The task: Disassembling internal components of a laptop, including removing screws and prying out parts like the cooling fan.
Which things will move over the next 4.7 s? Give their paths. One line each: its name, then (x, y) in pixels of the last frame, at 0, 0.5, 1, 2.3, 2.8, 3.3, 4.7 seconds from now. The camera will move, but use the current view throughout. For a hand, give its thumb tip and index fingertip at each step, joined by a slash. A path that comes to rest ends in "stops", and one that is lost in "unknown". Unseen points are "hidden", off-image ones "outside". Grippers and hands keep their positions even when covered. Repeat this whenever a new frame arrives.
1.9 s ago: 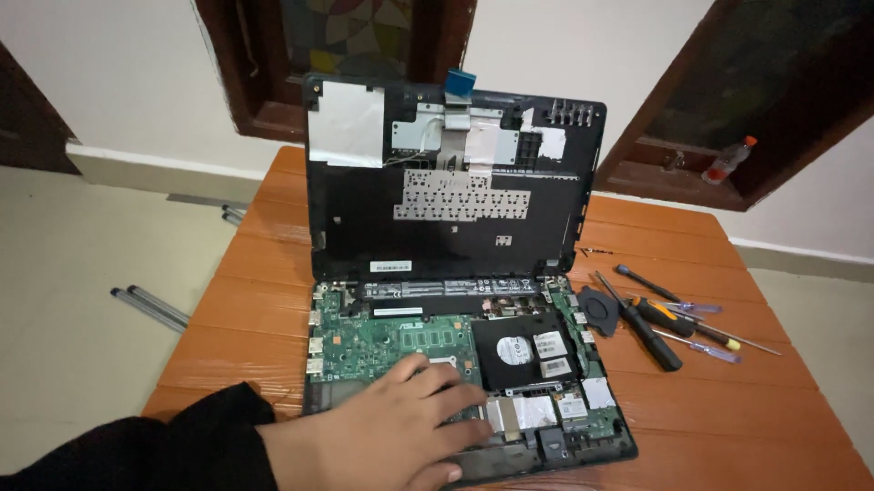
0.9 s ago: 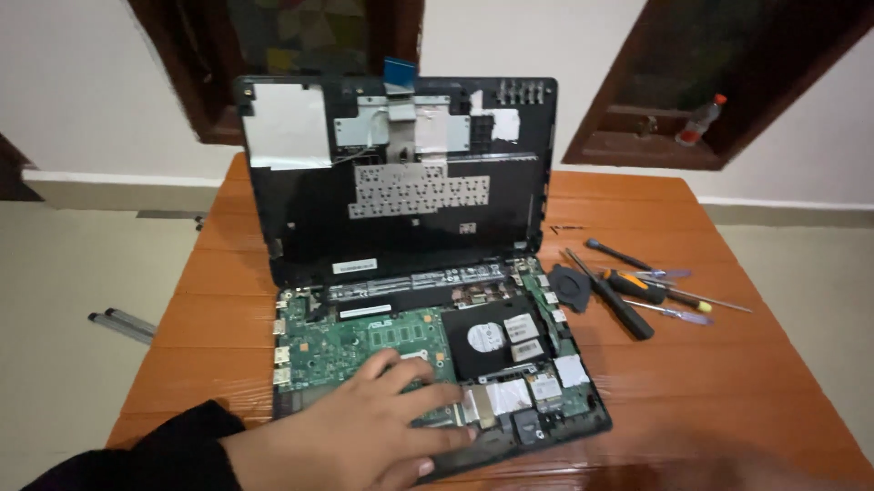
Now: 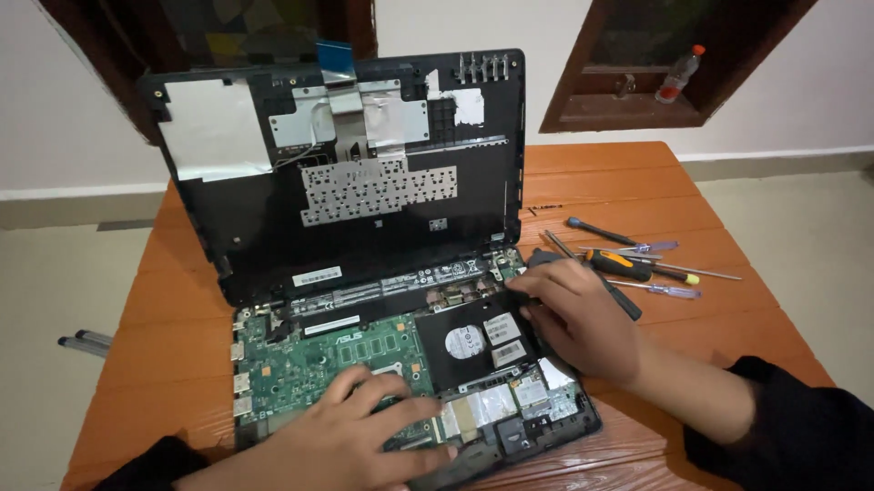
left hand: (417, 474)/(448, 457) outside/(453, 454) (420, 489)/(453, 451) (416, 489)/(449, 447) (418, 482)/(449, 447) (416, 484)/(449, 449) (424, 487)/(448, 447)
right hand: (531, 306)/(511, 288) (521, 341)/(505, 333) (513, 367)/(507, 348) (527, 384)/(524, 377) (536, 375)/(527, 371) (528, 370)/(525, 362) (530, 370)/(531, 368)

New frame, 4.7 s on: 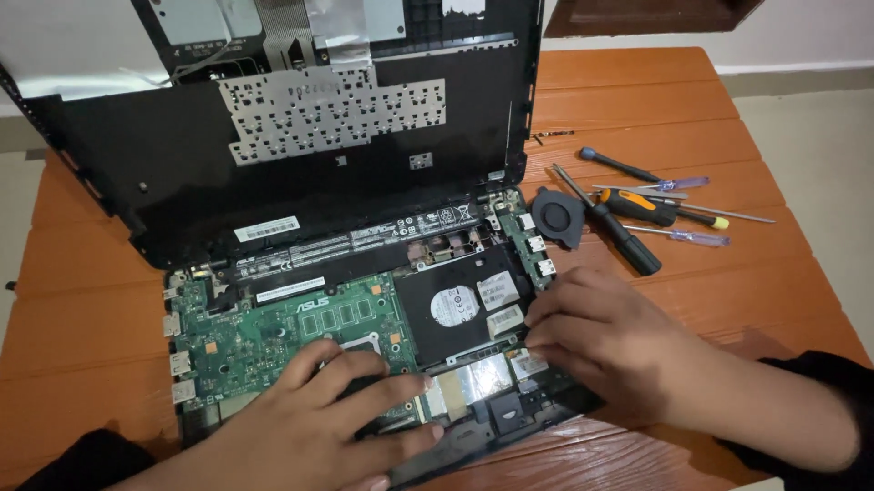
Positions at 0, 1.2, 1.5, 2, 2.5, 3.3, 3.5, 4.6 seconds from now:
left hand: (404, 479)/(432, 433) (408, 487)/(435, 432) (409, 482)/(442, 425) (406, 486)/(441, 428) (415, 478)/(452, 420) (488, 279)/(481, 242) (494, 294)/(488, 243) (488, 285)/(495, 251)
right hand: (532, 347)/(532, 343) (568, 410)/(544, 353) (559, 386)/(544, 346) (570, 346)/(538, 337) (574, 330)/(529, 314) (574, 330)/(537, 307) (577, 327)/(537, 299) (573, 335)/(530, 329)

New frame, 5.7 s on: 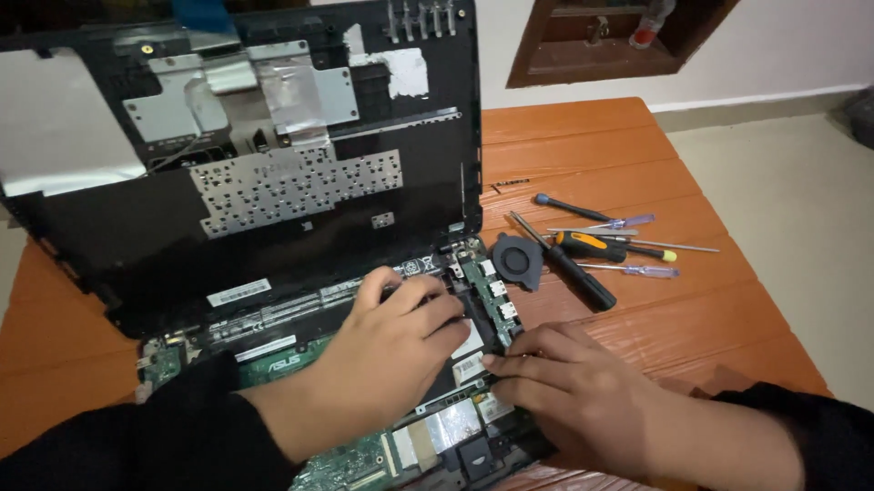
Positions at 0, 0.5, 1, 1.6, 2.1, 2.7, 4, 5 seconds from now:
black-handled screwdriver: (568, 267) (568, 267) (565, 261) (587, 279) (584, 303) (540, 302) (546, 312) (540, 307)
left hand: (441, 340)/(460, 336) (443, 383)/(456, 390) (458, 416)/(462, 390) (488, 487)/(474, 380) (492, 487)/(475, 378) (488, 486)/(472, 385) (486, 487)/(470, 391) (488, 486)/(468, 392)
right hand: (528, 392)/(497, 396) (543, 384)/(505, 379) (592, 307)/(598, 295) (617, 289)/(618, 256) (633, 305)/(627, 270) (532, 318)/(518, 273) (595, 351)/(536, 274) (537, 325)/(542, 292)

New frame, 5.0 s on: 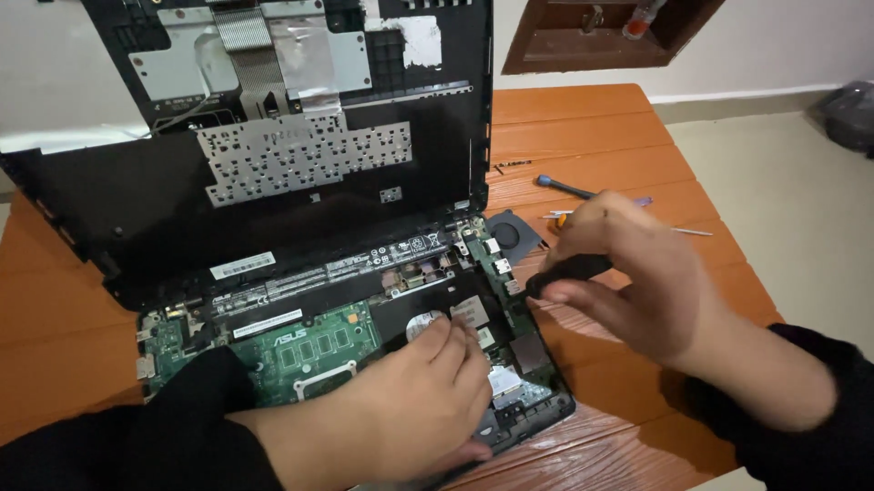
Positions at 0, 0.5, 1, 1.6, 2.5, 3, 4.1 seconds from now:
black-handled screwdriver: (553, 278) (560, 267) (552, 268) (563, 262) (574, 275) (599, 307) (571, 322)
left hand: (493, 457)/(472, 368) (495, 456)/(471, 367) (494, 456)/(472, 369) (498, 455)/(471, 367) outside/(494, 478) outside/(488, 466) outside/(491, 449)
right hand: (550, 296)/(554, 264) (571, 278)/(572, 245) (618, 231)/(565, 245) (598, 248)/(581, 250) (588, 271)/(580, 270) (618, 317)/(602, 316) (616, 296)/(573, 323)

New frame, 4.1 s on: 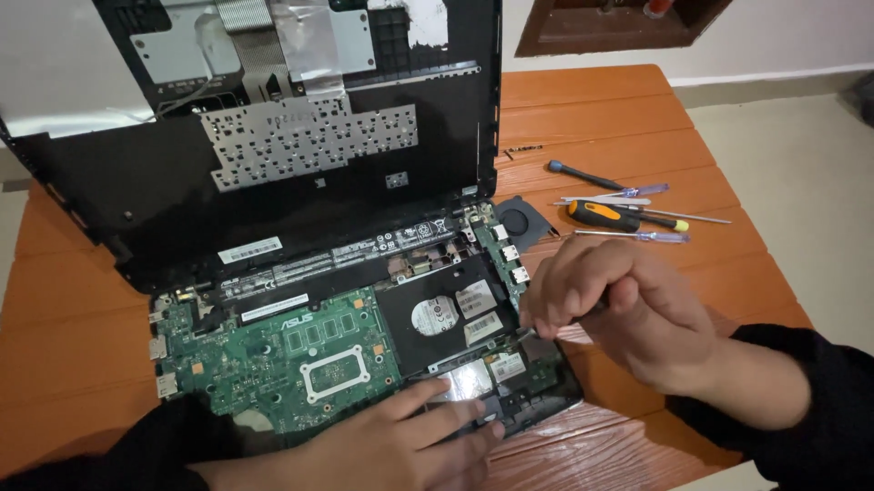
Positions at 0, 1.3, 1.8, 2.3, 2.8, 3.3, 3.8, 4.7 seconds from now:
black-handled screwdriver: (574, 311) (563, 301) (559, 308) (631, 303) (600, 313) (591, 308) (588, 323) (621, 275)
left hand: (465, 483)/(494, 436) (464, 482)/(495, 436) (468, 477)/(491, 439) (466, 479)/(487, 460) (472, 464)/(488, 456) (471, 472)/(483, 464) (472, 482)/(482, 462) (473, 480)/(492, 445)
right hand: (622, 285)/(575, 312) (579, 299)/(560, 304) (624, 280)/(547, 322) (724, 281)/(640, 311) (662, 305)/(597, 328) (683, 303)/(602, 294) (625, 286)/(593, 347) (752, 273)/(657, 279)

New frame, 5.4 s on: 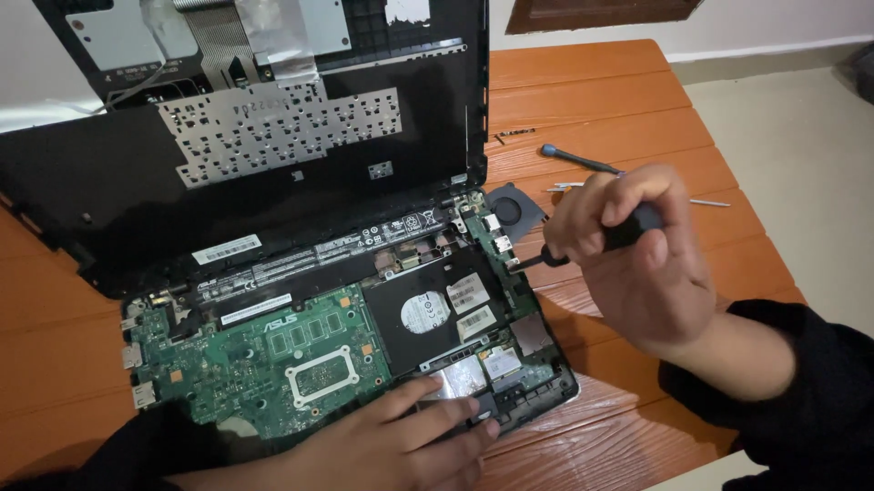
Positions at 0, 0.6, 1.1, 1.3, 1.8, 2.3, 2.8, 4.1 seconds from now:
black-handled screwdriver: (584, 245) (569, 236) (551, 231) (542, 210) (513, 173) (499, 178) (511, 153) (515, 151)
left hand: (465, 479)/(479, 454) (462, 483)/(486, 444) outside/(483, 447) (453, 485)/(489, 433) (445, 458)/(488, 436) (448, 452)/(489, 431) (448, 467)/(488, 436) (446, 461)/(491, 434)
right hand: (647, 237)/(615, 225) (613, 236)/(595, 215) (566, 234)/(554, 203) (565, 207)/(556, 167) (535, 151)/(527, 138) (515, 164)/(509, 146) (524, 126)/(519, 119) (514, 147)/(497, 114)

